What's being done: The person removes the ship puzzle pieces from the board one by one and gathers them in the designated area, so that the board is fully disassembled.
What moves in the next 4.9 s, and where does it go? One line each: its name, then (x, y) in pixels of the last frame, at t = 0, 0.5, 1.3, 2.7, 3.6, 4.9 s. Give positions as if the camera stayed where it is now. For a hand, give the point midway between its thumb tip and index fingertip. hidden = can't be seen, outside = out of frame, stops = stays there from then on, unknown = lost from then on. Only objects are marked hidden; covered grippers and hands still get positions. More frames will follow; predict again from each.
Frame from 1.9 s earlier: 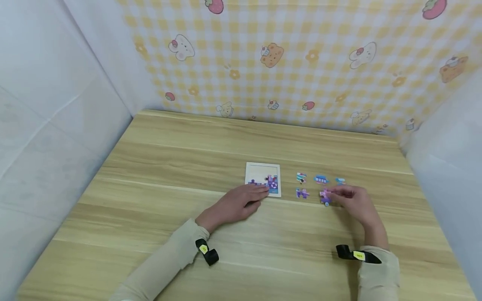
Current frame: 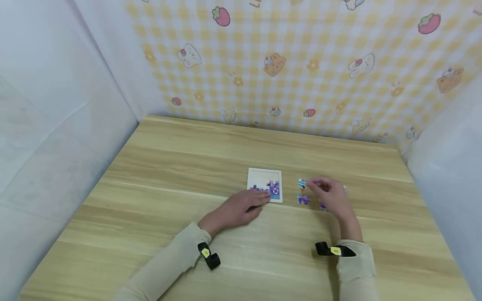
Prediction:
purple and pink character puzzle piece: (273, 184) (273, 184) (272, 184) (272, 183) (275, 179) (320, 189)
right hand: (306, 184) (270, 180) (269, 185) (273, 182) (277, 177) (325, 189)

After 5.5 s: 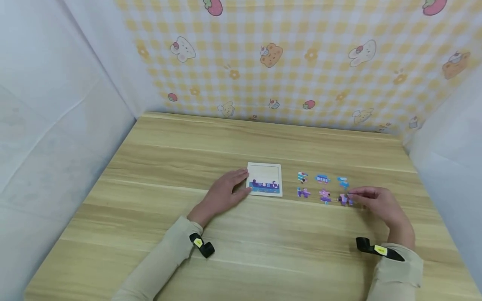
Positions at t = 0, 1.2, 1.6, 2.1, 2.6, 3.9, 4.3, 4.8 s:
right hand: (348, 195) (347, 197) (348, 197) (351, 193) (333, 177) (250, 183) stops

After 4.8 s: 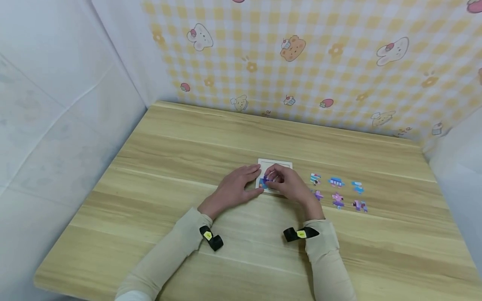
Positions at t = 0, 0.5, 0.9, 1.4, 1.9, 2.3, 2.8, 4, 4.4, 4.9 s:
blue corner puzzle piece with purple ship bow: (264, 182) (264, 182) (265, 181) (268, 178) (296, 192) (315, 214) stops
right hand: (263, 180) (265, 180) (265, 179) (266, 174) (296, 189) (317, 211) (315, 210) (327, 201) (340, 197) (330, 194)

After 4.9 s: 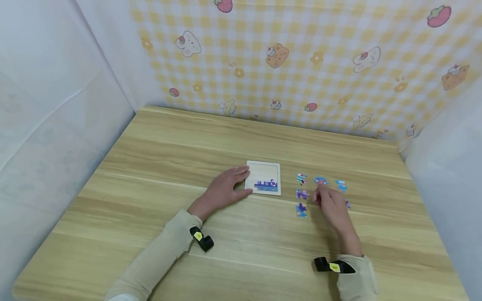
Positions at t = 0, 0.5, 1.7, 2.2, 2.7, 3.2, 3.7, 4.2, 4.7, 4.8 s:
purple and blue ship hull puzzle piece: (263, 186) (263, 186) (262, 186) (262, 186) (261, 186) (264, 176) (305, 190) (324, 218) stops
right hand: (315, 192) (269, 184) (257, 188) (257, 187) (259, 185) (265, 176) (308, 190) (328, 218) stops

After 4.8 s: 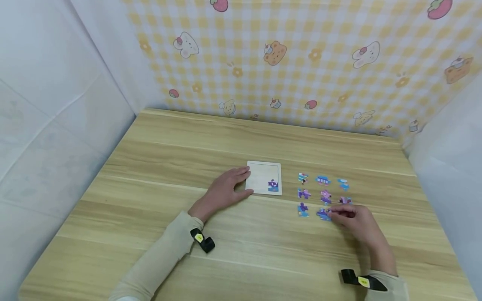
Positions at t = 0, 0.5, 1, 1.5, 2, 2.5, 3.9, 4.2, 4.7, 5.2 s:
corner puzzle piece with life ring: (273, 186) (273, 186) (273, 186) (273, 186) (273, 186) (273, 185) (273, 186) (273, 185) (291, 190) (345, 206)
right hand: (328, 214) (328, 214) (330, 211) (312, 195) (271, 176) (269, 185) (272, 183) (272, 182) (292, 186) (345, 202)

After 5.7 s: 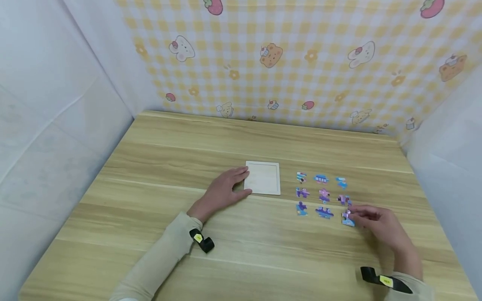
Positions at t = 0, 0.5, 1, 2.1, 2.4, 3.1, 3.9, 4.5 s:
left hand: (247, 183) (245, 176) (234, 181) (238, 184) unknown

